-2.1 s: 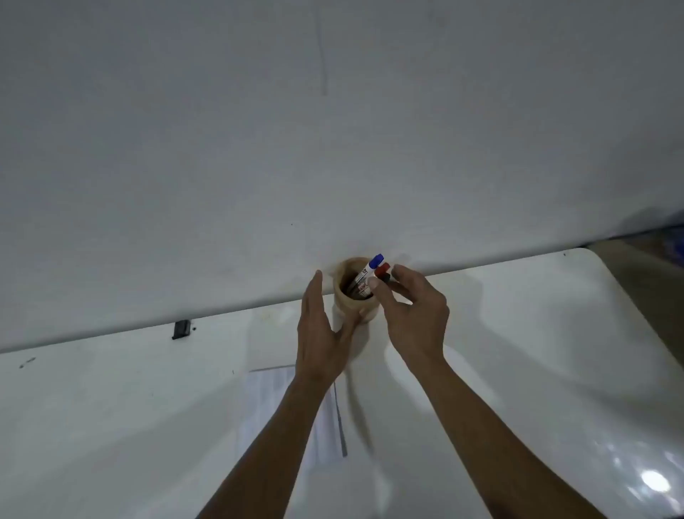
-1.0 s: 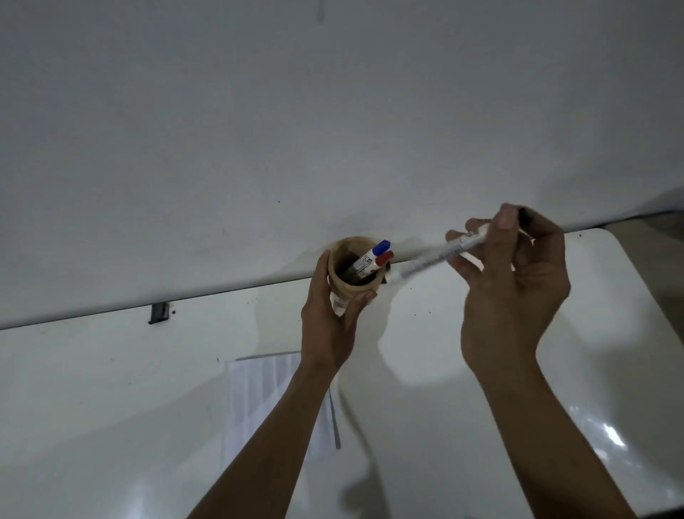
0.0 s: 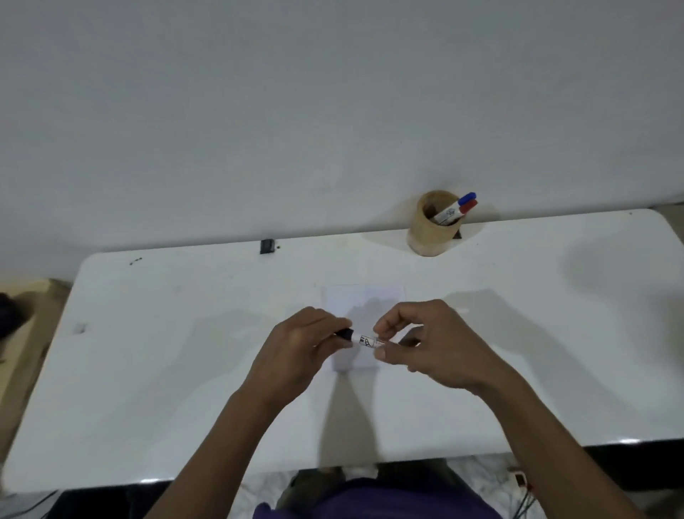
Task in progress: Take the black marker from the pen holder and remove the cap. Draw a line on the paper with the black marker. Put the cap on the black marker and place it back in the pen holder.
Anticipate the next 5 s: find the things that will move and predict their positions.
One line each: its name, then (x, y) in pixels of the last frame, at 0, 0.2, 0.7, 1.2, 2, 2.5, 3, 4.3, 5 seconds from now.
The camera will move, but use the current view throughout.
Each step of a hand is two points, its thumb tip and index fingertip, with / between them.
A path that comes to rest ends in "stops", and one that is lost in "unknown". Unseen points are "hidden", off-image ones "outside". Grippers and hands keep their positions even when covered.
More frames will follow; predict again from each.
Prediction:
black marker: (374, 342) (353, 340) (376, 319) (369, 279) (379, 291) (366, 287) (366, 287) (368, 275) (375, 254)
black marker cap: (344, 334) (304, 349) (279, 349) (277, 278) (279, 273) stops
left hand: (349, 338)/(349, 326) (308, 357)/(313, 346) (276, 352)/(283, 361) (276, 278)/(276, 282) (330, 333)/(327, 308) (332, 336)/(325, 312) (325, 332)/(324, 308) (328, 333)/(326, 308) (281, 270)/(278, 262)
right hand: (375, 353)/(381, 340) (365, 339)/(378, 327) (371, 317)/(359, 324) (363, 273)/(358, 284) (352, 294)/(359, 288) (338, 287)/(348, 288) (338, 286)/(349, 288) (339, 278)/(350, 273) (356, 254)/(367, 250)

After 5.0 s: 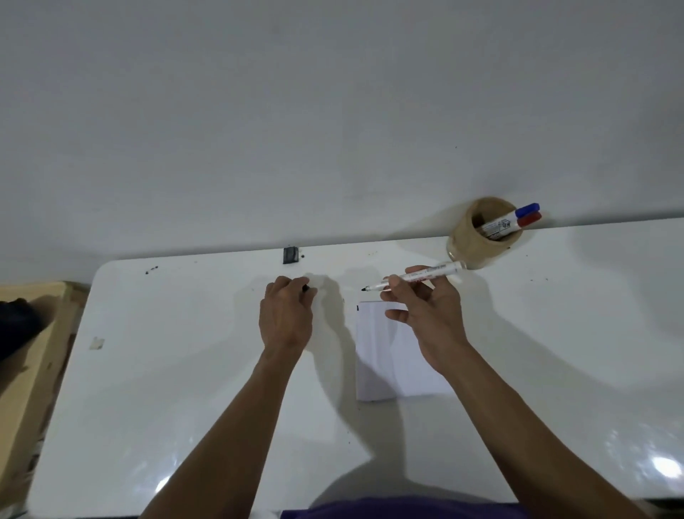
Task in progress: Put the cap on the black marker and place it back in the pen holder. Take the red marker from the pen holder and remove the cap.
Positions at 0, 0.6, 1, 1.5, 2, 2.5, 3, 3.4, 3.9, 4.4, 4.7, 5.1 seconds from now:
black marker: (413, 277) (396, 287) (379, 323) (368, 357) (400, 354) (550, 241) (515, 201) (494, 218) stops
black marker cap: (306, 288) (327, 308) (312, 347) (305, 371) (361, 333) (576, 205) (545, 178) (529, 191) (511, 205) stops
red marker: (514, 226) (514, 226) (514, 226) (514, 226) (514, 226) (514, 226) (514, 226) (514, 226) (514, 226) (502, 230) (517, 224) (602, 206)
red marker cap: (529, 219) (529, 219) (529, 219) (529, 219) (529, 219) (529, 219) (529, 219) (529, 219) (529, 219) (520, 222) (542, 215) (666, 185)
left hand: (306, 290)/(302, 280) (324, 317)/(326, 307) (310, 354)/(314, 344) (306, 376)/(312, 368) (362, 339)/(365, 327) (471, 266)/(447, 231) (510, 252)/(478, 213) (507, 250)/(476, 209) (506, 251)/(472, 211) (503, 251)/(480, 211) (501, 255)/(475, 215) (501, 260)/(472, 216)
right hand: (392, 278)/(404, 273) (373, 288)/(379, 287) (351, 328)/(356, 325) (335, 361)/(339, 359) (401, 370)/(411, 362) (545, 237)/(592, 180) (532, 186)/(552, 167) (514, 201)/(514, 197) (526, 209)/(535, 206) (505, 220)/(514, 225) (527, 211)/(530, 219) (647, 180)/(646, 187)

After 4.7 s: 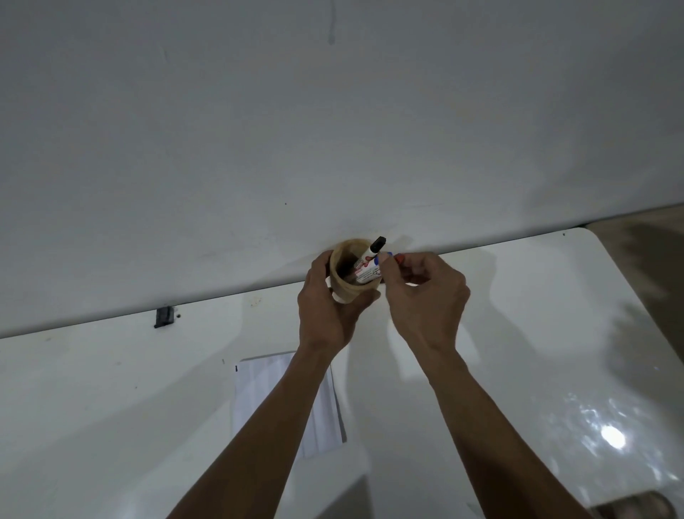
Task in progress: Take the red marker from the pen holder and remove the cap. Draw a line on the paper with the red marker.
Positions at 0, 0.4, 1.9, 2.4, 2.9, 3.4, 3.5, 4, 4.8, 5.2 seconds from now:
red marker: (376, 270) (430, 260) (197, 484) (269, 379) (286, 366) (274, 364) stops
red marker cap: (399, 259) (483, 238) (137, 509) (160, 415) (174, 360) stops
left hand: (376, 297)/(346, 256) (374, 303)/(344, 257) (135, 512)/outside (171, 370)/(173, 367) (169, 369)/(147, 351) (238, 416)/(237, 388) stops
right hand: (385, 255)/(391, 262) (468, 230)/(467, 239) (188, 470)/(178, 478) (256, 370)/(254, 377) (256, 373)/(273, 367) (244, 368)/(258, 366) stops

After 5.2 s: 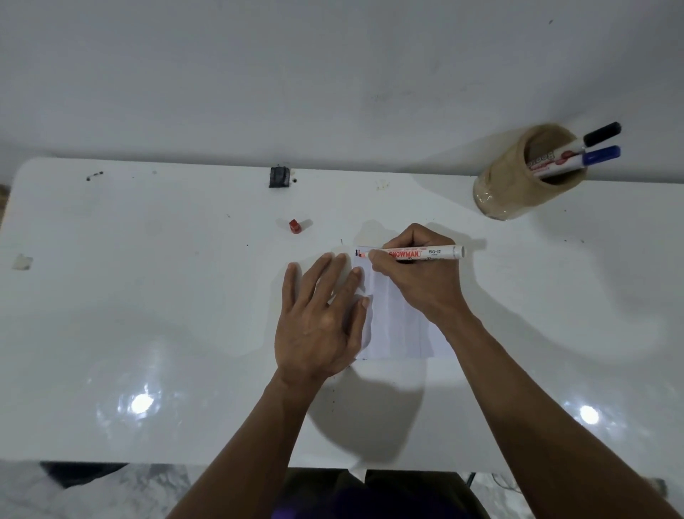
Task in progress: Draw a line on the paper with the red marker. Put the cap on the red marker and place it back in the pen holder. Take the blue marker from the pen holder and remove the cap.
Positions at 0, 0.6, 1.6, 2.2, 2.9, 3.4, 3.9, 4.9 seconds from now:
red marker: (413, 253) (455, 232) (405, 256) (380, 318) (506, 282) outside (574, 142) (571, 163)
red marker cap: (295, 226) (295, 226) (304, 274) (290, 328) (461, 249) outside (605, 124) (603, 154)
blue marker: (577, 163) (577, 163) (577, 163) (577, 163) (577, 163) (577, 163) (577, 163) (630, 155)
blue marker cap: (601, 155) (601, 155) (601, 155) (601, 155) (601, 155) (601, 155) (601, 155) (677, 151)
left hand: (358, 298)/(352, 270) (293, 230)/(284, 204) (300, 287)/(306, 274) (293, 330)/(301, 329) (467, 258)/(474, 254) (552, 211)/(509, 144) (581, 200)/(578, 133) (564, 198)/(546, 139)
right hand: (374, 252)/(389, 258) (411, 233)/(432, 219) (364, 256)/(371, 260) (336, 321)/(344, 324) (491, 292)/(499, 273) outside (601, 122)/(606, 120) (658, 140)/(659, 150)

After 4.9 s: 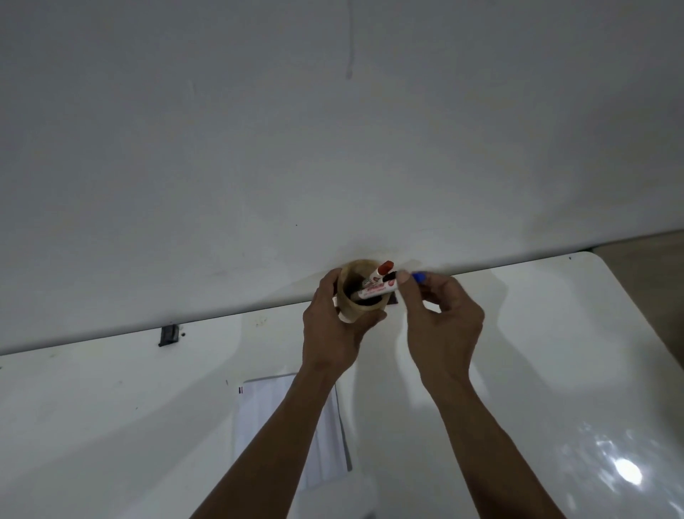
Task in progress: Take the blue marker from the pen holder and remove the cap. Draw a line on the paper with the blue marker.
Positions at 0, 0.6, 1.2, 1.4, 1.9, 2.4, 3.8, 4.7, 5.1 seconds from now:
blue marker: (391, 286) (348, 376) outside outside (252, 472) (295, 403) (282, 382) (282, 384) (281, 375)
blue marker cap: (419, 278) (335, 349) (142, 518) outside (139, 483) (186, 374) (191, 373) stops
left hand: (381, 314)/(353, 274) (286, 351)/(286, 325) (140, 508)/(146, 501) outside (136, 488)/(141, 491) (186, 378)/(186, 379) (244, 438)/(234, 407) stops
right hand: (404, 273)/(411, 277) (325, 361)/(347, 358) outside/(229, 500) outside/(198, 509) (235, 457)/(227, 460) (272, 398)/(272, 402) (253, 385)/(264, 388) (253, 389)/(264, 392) (251, 379)/(263, 377)

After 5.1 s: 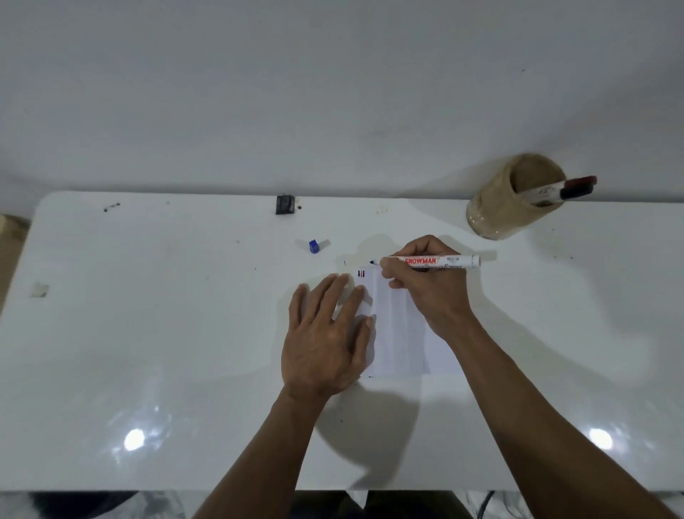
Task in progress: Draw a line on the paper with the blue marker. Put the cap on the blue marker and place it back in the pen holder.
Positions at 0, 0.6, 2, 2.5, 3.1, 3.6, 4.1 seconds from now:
blue marker: (425, 262) (454, 257) (376, 317) (376, 354) (554, 286) (646, 138) (565, 174)
blue marker cap: (314, 246) (314, 244) (298, 323) (308, 320) (578, 230) outside (585, 169)
left hand: (366, 319)/(356, 289) (316, 246)/(312, 224) (300, 330)/(309, 323) (306, 329)/(317, 318) (496, 258)/(490, 227) (553, 221)/(502, 159) (553, 222)/(527, 166)
right hand: (384, 262)/(400, 261) (422, 258)/(445, 248) (353, 311)/(362, 314) (385, 370)/(404, 363) (538, 279)/(603, 204) (683, 115)/outside (576, 166)/(589, 166)

